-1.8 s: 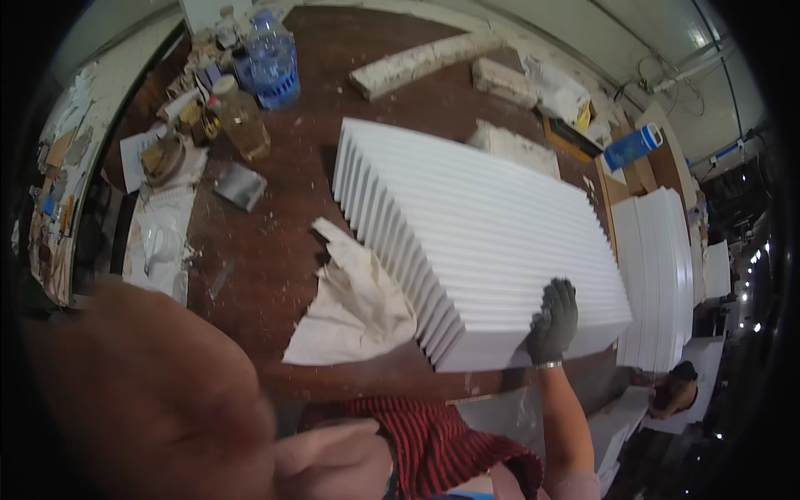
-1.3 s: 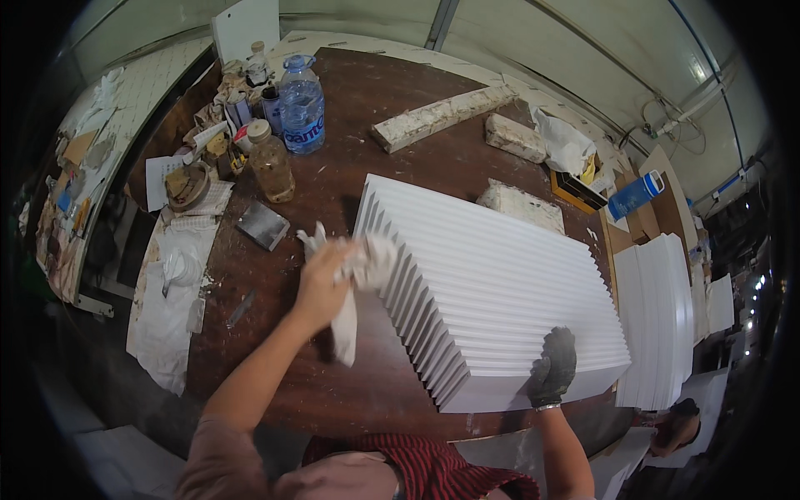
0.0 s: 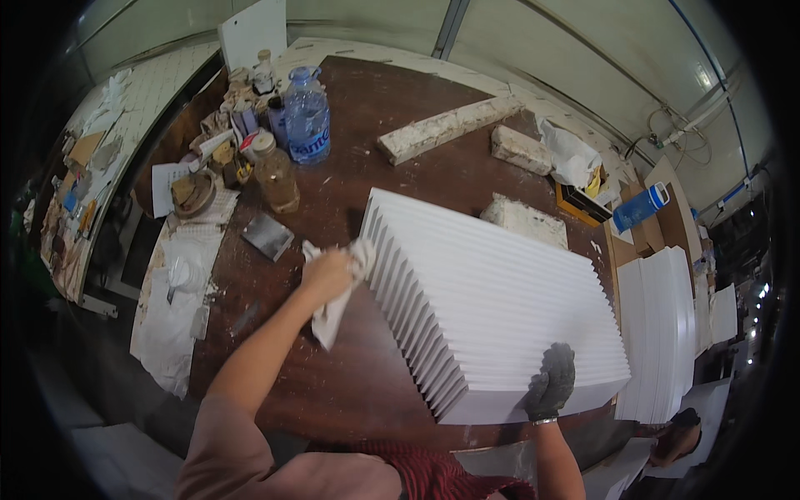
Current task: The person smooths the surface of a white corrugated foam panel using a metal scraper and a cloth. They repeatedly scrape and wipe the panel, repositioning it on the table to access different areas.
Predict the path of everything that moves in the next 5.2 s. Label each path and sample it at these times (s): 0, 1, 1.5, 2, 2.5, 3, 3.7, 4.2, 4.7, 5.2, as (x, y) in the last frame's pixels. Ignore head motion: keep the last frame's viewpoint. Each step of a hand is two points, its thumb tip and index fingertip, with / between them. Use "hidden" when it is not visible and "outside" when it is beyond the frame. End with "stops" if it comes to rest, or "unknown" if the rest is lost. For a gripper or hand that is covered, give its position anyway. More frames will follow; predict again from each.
stack of white panels (corrugated block): (496, 304) (475, 311) (519, 315) (483, 312) (468, 309) (467, 302) (488, 288) (489, 301) (478, 326) (492, 365)
white cloth rag: (340, 285) (397, 275) (351, 317) (356, 369) (363, 289) (368, 252) (364, 316) (353, 301) (337, 326) (334, 378)
left hand: (354, 274)/(354, 265) (403, 298)/(405, 259) (370, 287)/(373, 279) (378, 365)/(395, 350) (365, 288)/(365, 260) (366, 246)/(373, 223) (369, 321)/(370, 314) (344, 305)/(355, 283) (316, 329)/(335, 322) (316, 365)/(339, 357)

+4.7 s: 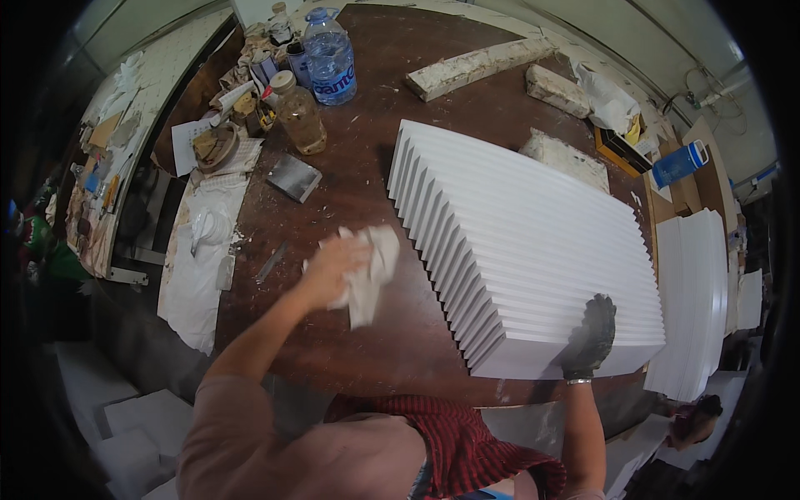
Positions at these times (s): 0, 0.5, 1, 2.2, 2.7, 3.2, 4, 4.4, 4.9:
stack of white panels (corrugated block): (525, 244) (526, 254) (531, 256) (530, 264) (550, 274) (565, 278) (553, 274) (531, 270) (518, 270)
white cloth rag: (368, 269) (362, 323) (448, 293) (366, 265) (311, 262) (311, 262) (311, 262) (311, 262) hidden
left hand: (346, 273)/(366, 265) (343, 310)/(368, 300) (424, 299)/(438, 274) (347, 276)/(362, 251) (441, 329)/(421, 287) (433, 309)/(416, 286) (351, 265)/(364, 251) (361, 154)/(364, 155) (415, 176)/(417, 182)
right hand: (587, 323)/(590, 302) (587, 321)/(591, 298) (587, 322)/(591, 299) (582, 320)/(588, 299) (572, 316)/(582, 296) (665, 321)/(645, 313) (649, 286)/(625, 276) (635, 273)/(620, 266) (618, 271)/(617, 260)

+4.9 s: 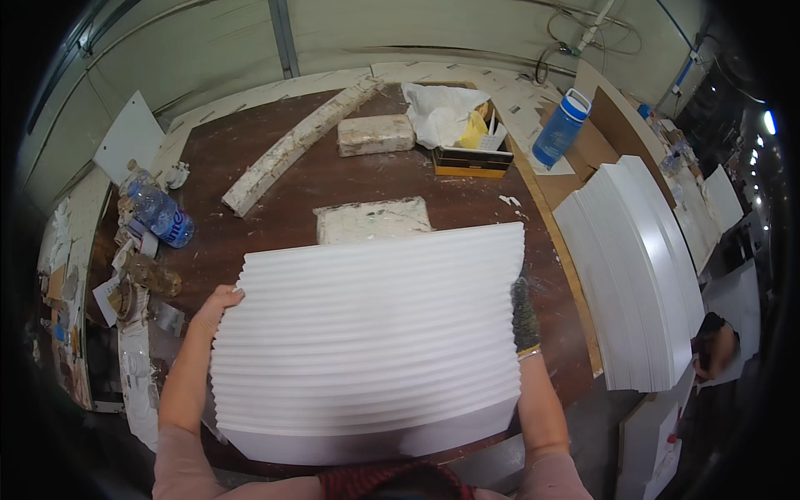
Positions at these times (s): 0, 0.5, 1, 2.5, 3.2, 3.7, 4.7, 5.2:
stack of white panels (corrugated block): (369, 344) (369, 340) (376, 339) (399, 334) (390, 341) (381, 345) (385, 325) (329, 363)
left hand: (241, 293)/(250, 296) (251, 274)/(249, 288) (229, 276)/(227, 266) (349, 426)/(338, 397) (353, 424)/(338, 394) (344, 418)/(334, 384) (348, 427)/(326, 398) (372, 424)/(361, 395)
right hand: (517, 289)/(515, 274) (510, 275)/(503, 253) (499, 284)/(513, 266) (475, 319)/(507, 301) (431, 398)/(472, 370) (422, 404)/(470, 376) (492, 265)/(522, 257) (503, 311)/(516, 287)

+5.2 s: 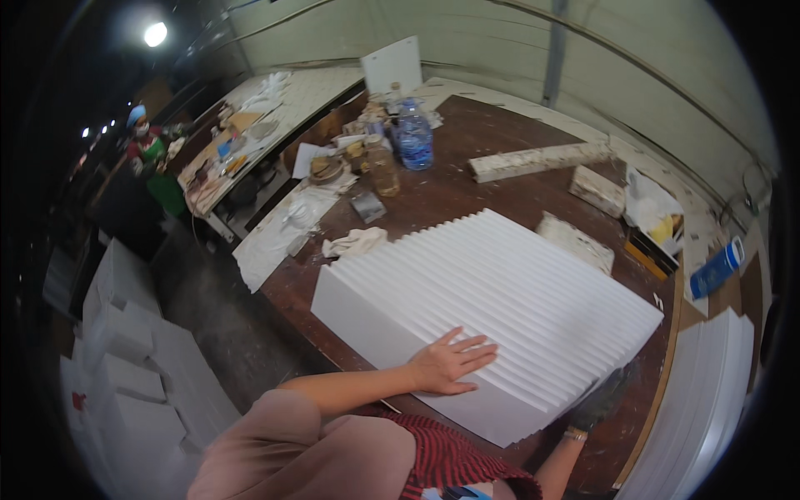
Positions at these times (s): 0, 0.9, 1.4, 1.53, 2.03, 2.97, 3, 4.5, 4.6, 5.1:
stack of white panels (corrugated block): (481, 319) (465, 299) (527, 337) (529, 339) (540, 345) (540, 343) (539, 343) (542, 334) stops
small flat metal scraper: hidden (451, 342) (572, 430) (562, 419) (546, 407) (540, 434) (542, 434) (560, 416) (578, 402) (581, 382)
left hand: (474, 383)/(490, 354) (428, 331)/(445, 336) (497, 387)/(513, 365) (492, 386)/(508, 363) (496, 385)/(506, 359) (498, 385)/(506, 359) (498, 385)/(506, 359) (487, 384)/(500, 359) stops
right hand: (612, 371)/(630, 359) (448, 358)/(461, 332) (562, 435)/(582, 423) (552, 424)/(569, 413) (539, 427)/(551, 411) (543, 428)/(549, 419) (545, 428)/(553, 418) (563, 415)/(570, 402) (572, 410)/(582, 396) (574, 398)/(584, 386)

